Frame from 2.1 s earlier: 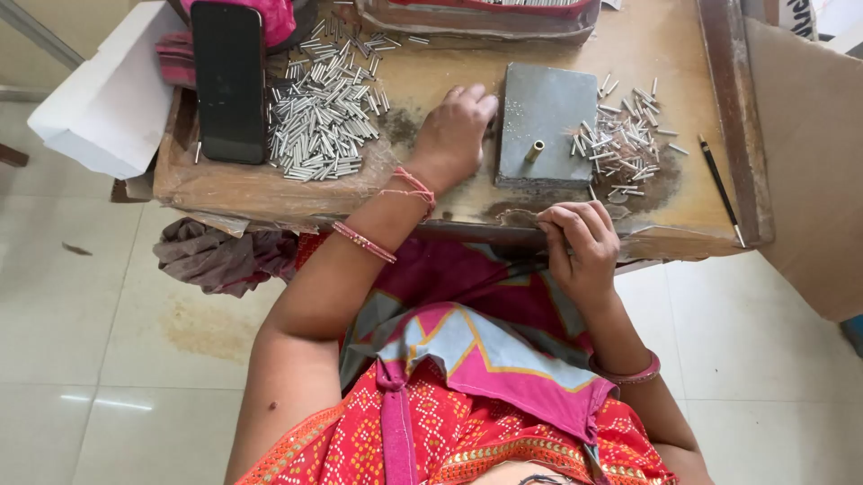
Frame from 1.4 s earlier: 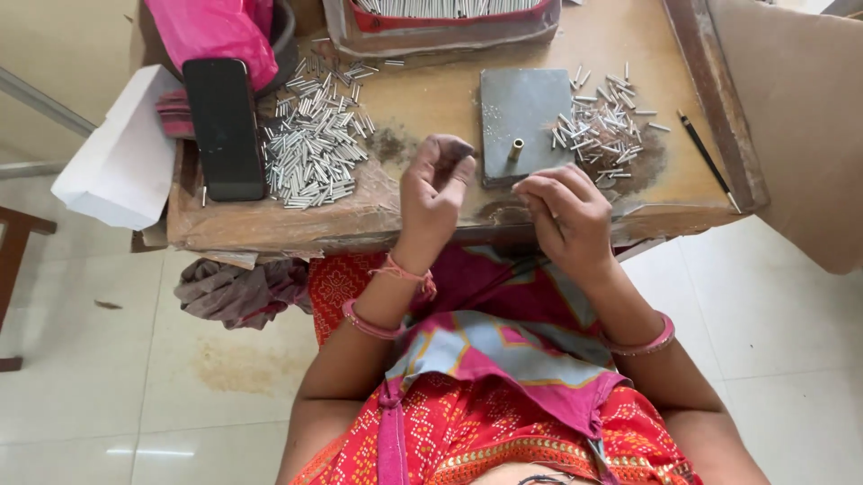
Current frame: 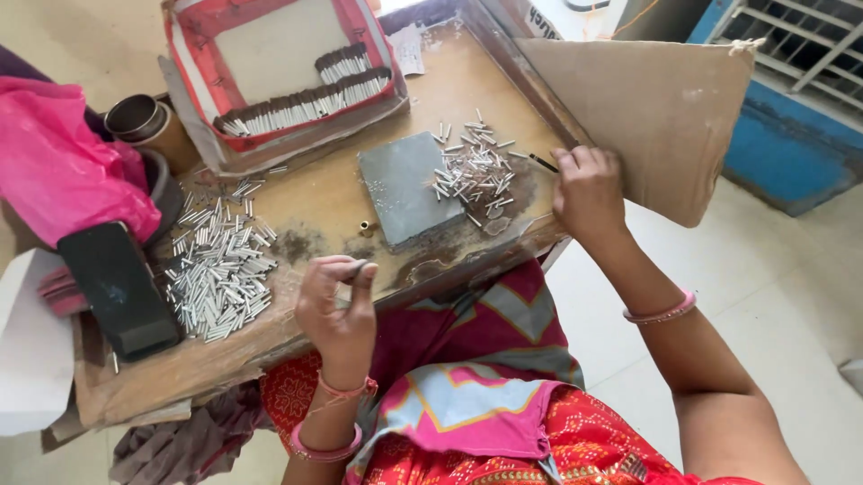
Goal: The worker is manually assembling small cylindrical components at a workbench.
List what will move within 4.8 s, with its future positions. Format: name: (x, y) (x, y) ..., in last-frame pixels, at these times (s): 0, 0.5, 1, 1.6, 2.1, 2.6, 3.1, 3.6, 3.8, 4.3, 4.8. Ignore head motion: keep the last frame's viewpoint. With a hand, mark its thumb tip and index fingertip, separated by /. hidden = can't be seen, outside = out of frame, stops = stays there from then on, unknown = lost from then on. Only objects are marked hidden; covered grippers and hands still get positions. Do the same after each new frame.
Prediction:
thin black rod tool: (556, 168) (428, 168) (462, 262) (427, 286) (445, 288) (487, 282) (486, 289) (489, 290) (487, 293) (476, 246) (486, 260)
bundle of brown bristles: (353, 268) (395, 285) (404, 267) (401, 271) (400, 268) (439, 279) (444, 281) (442, 281) (440, 282) (430, 273) (420, 264)
small silver ferrule: hidden hidden (451, 254) (423, 273) (432, 275) (459, 282) (459, 280) (461, 284) (459, 287) hidden hidden
left hand: (373, 264)/(359, 270) (397, 282)/(385, 288) (413, 266)/(406, 267) (399, 268)/(400, 269) (413, 269)/(407, 268) (443, 282)/(441, 274) (452, 286)/(449, 280) (453, 288)/(448, 279) (449, 285)/(445, 283) (414, 244)/(416, 233) (415, 276)/(414, 271)
right hand: (563, 183)/(555, 150) (430, 176)/(436, 168) (483, 261)/(459, 244) (444, 289)/(426, 270) (455, 285)/(440, 266) (461, 286)/(467, 284) (463, 289)/(469, 289) (463, 290)/(470, 285) (463, 290)/(471, 286) (464, 236)/(470, 232) (471, 358)/(465, 346)

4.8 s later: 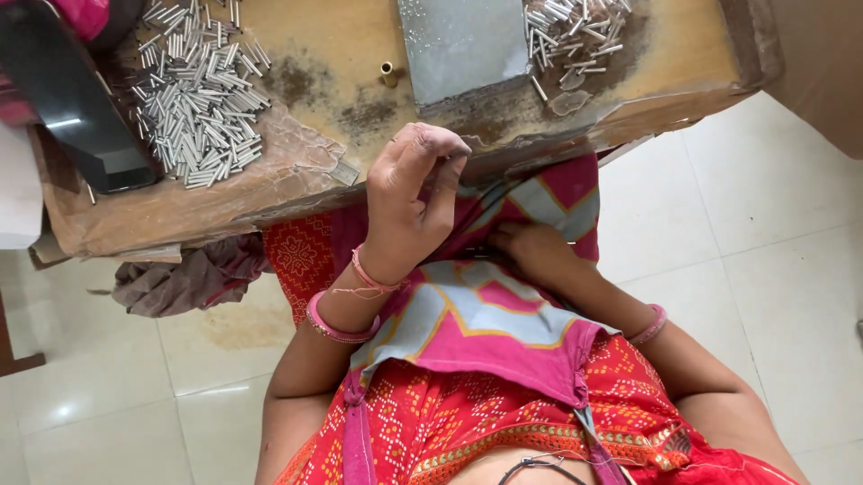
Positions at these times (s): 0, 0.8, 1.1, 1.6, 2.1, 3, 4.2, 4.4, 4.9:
thin black rod tool: (553, 152) (560, 186) (544, 99) (548, 103) (578, 88) (528, 125) (557, 180) (569, 174) (539, 114)
bundle of brown bristles: (467, 141) (504, 177) (506, 153) (510, 114) (514, 75) (485, 92) (503, 133) (514, 146) (509, 124)
small silver ferrule: hidden (519, 181) (467, 54) (447, 44) stops
small silver ferrule: hidden hidden hidden hidden (535, 77) (516, 106) (525, 160) (532, 162) (459, 54)
left hand: (455, 156)/(457, 150) (510, 185)/(508, 175) (466, 55)/(465, 44) (498, 93)/(501, 76) (529, 82)/(528, 72) (504, 94)/(500, 90) (516, 144)/(514, 143) (528, 156)/(524, 141) (459, 58)/(459, 42)
right hand: (491, 259)/(487, 244) (530, 180)/(527, 184) (543, 100)/(552, 93) (535, 99)/(544, 85) (536, 87)/(541, 83) (526, 123)/(515, 80) (530, 167)/(535, 162) (534, 168)/(542, 166) (537, 121)/(534, 104)

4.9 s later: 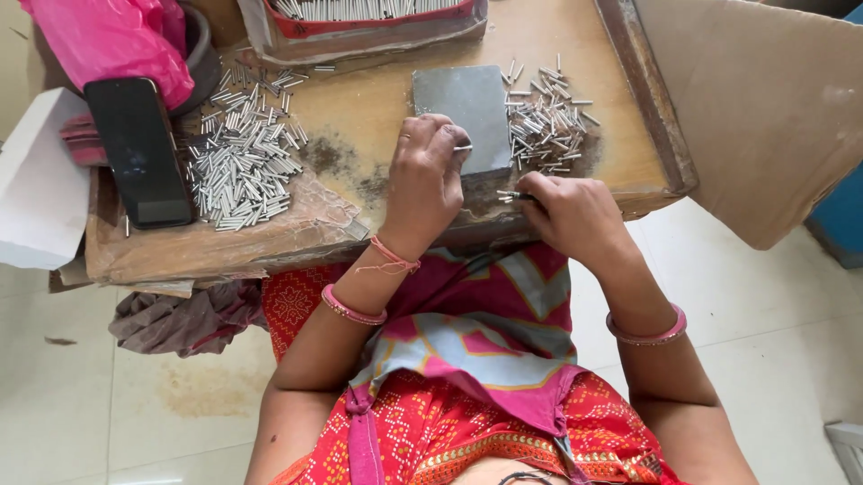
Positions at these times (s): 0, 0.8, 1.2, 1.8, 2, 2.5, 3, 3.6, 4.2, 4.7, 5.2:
thin black rod tool: (526, 198) (534, 185) (521, 202) (563, 230) (558, 233) (543, 242) (548, 252) (529, 203) (522, 204) (519, 220) (557, 236)
bundle of brown bristles: (501, 204) (495, 172) (489, 179) (505, 200) (502, 201) (505, 201) (509, 218) (499, 195) (490, 172) (488, 196) (503, 210)
small silver ferrule: hidden (521, 165) (512, 191) (525, 211) (525, 214) (523, 219) (523, 234) (464, 151) stops
small silver ferrule: hidden hidden hidden hidden hidden hidden hidden hidden (510, 186) (507, 212) (521, 222)
left hand: (463, 152)/(463, 140) (489, 171)/(511, 149) (499, 181)/(497, 173) (516, 213)/(517, 200) (513, 209)/(513, 205) (517, 214)/(519, 211) (517, 224)/(512, 217) (462, 157)/(461, 144) (496, 180)/(499, 171) (498, 201)/(497, 199) (510, 219)/(510, 212)
right hand: (524, 204)/(521, 190) (532, 191)/(527, 171) (524, 204)/(511, 174) (530, 221)/(536, 216) (529, 222)/(538, 219) (529, 228)/(534, 224) (526, 240)/(528, 237) (533, 205)/(532, 195) (533, 212)/(521, 188) (520, 220)/(516, 182) (524, 231)/(532, 232)

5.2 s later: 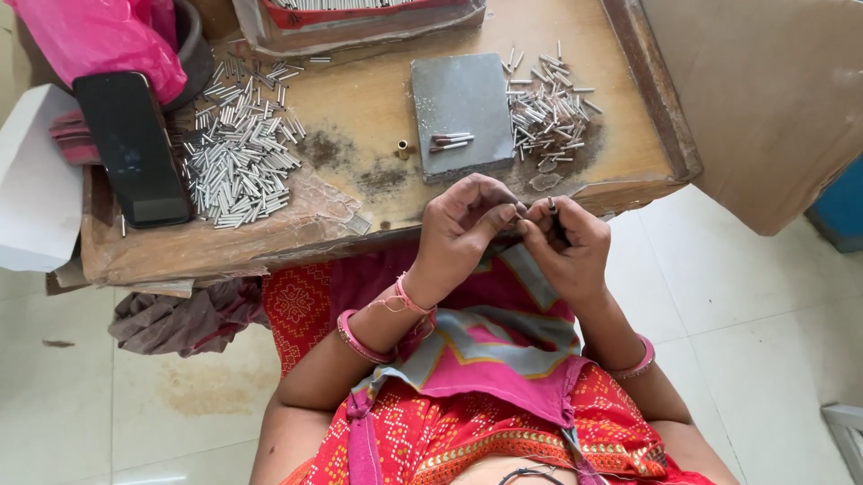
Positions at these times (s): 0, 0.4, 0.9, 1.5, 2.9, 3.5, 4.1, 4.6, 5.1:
thin black rod tool: (557, 226) (556, 229) (546, 238) (547, 243) (518, 159) (551, 209) (557, 216) (555, 169) (554, 152)
bundle of brown bristles: (502, 201) (502, 201) (499, 202) (500, 212) (485, 129) (498, 168) (506, 184) hidden hidden
small silver ferrule: (520, 213) (520, 216) (517, 213) (515, 229) hidden hidden (451, 153) hidden hidden
small silver ferrule: hidden hidden hidden hidden (507, 148) (518, 185) (523, 197) (499, 181) hidden
left hand: (509, 210)/(509, 203) (509, 208)/(506, 203) (509, 216)/(513, 214) (510, 220)/(508, 212) (492, 135)/(492, 133) (505, 177)/(505, 171) (516, 197)/(512, 189) (488, 187)/(487, 175) (510, 140)/(499, 118)
right hand: (523, 222)/(532, 223) (522, 222)/(531, 223) (519, 226)/(523, 221) (522, 230)/(522, 230) (527, 162)/(513, 135) (525, 200)/(519, 186) (525, 208)/(532, 208) (529, 153)/(536, 153) (531, 134)/(533, 121)

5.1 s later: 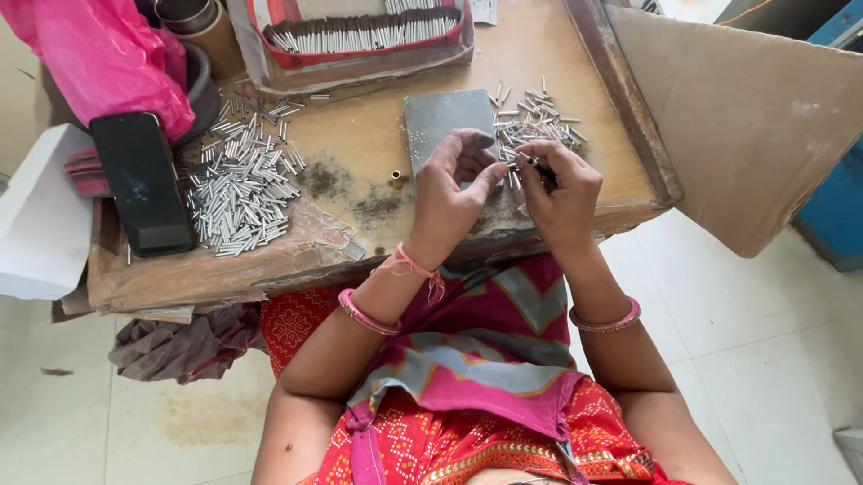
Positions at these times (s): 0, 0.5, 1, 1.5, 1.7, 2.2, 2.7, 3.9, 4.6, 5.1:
thin black rod tool: (545, 175) (542, 181) (543, 214) (504, 233) (503, 236) (538, 256) (543, 262) (531, 284) (549, 258) (539, 218)
bundle of brown bristles: hidden hidden hidden (479, 207) (478, 208) (493, 228) (492, 231) (493, 247) hidden hidden
small silver ferrule: hidden hidden hidden (494, 218) (492, 224) (513, 238) (510, 247) (506, 260) (507, 249) (464, 192)
left hand: (503, 165)/(491, 144) (503, 164)/(492, 157) (495, 215)/(487, 210) (479, 205)/(476, 207) (480, 210)/(479, 212) (502, 232)/(496, 230) (499, 237)/(498, 234) (500, 253)/(499, 247) (493, 250)/(491, 241) (487, 193)/(482, 189)
right hand: (522, 158)/(524, 147) (516, 168)/(519, 156) (529, 210)/(525, 197) (514, 241)/(501, 218) (511, 243)/(499, 216) (516, 251)/(512, 238) (514, 255)/(521, 254) (509, 278)/(512, 278) (524, 248)/(524, 248) (521, 222)/(527, 214)

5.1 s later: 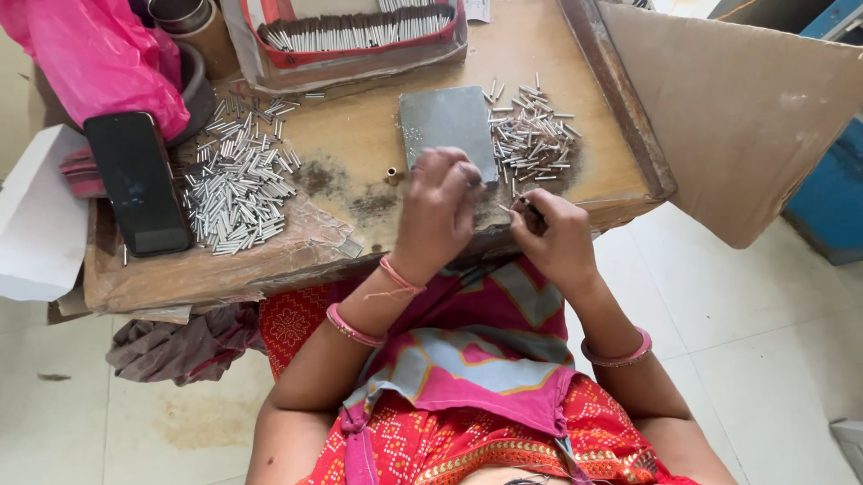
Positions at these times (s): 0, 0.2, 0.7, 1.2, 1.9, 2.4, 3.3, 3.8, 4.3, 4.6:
thin black rod tool: (533, 212) (541, 214) (507, 222) (528, 250) (537, 255) (544, 266) (552, 197) (515, 198) (508, 216) (548, 234)
bundle of brown bristles: hidden hidden (480, 199) (475, 207) (496, 233) (496, 236) (488, 194) (484, 170) (481, 192) (497, 212)
small silver ferrule: (457, 186) (440, 164) (440, 164) (440, 164) (440, 164) (440, 164) hidden hidden hidden hidden
small silver ferrule: (506, 209) (512, 211) (495, 206) (496, 225) (510, 242) (512, 251) (441, 142) stops
small silver ferrule: hidden hidden hidden hidden hidden hidden (518, 190) (503, 186) (501, 208) (515, 222)
left hand: (480, 186)/(475, 182) (507, 237)/(511, 220) (483, 201)/(483, 198) (486, 215)/(483, 211) (504, 242)/(502, 235) (505, 243)/(500, 240) (495, 185)/(489, 167) (491, 174)/(490, 170) (492, 199)/(492, 191) (505, 222)/(508, 214)
right hand: (515, 215)/(520, 207) (519, 218)/(517, 216) (509, 227)/(500, 199) (509, 239)/(502, 221) (513, 248)/(514, 251) (520, 254)/(522, 255) (526, 196)/(532, 192) (516, 200)/(508, 179) (511, 219)/(504, 191) (517, 226)/(522, 222)

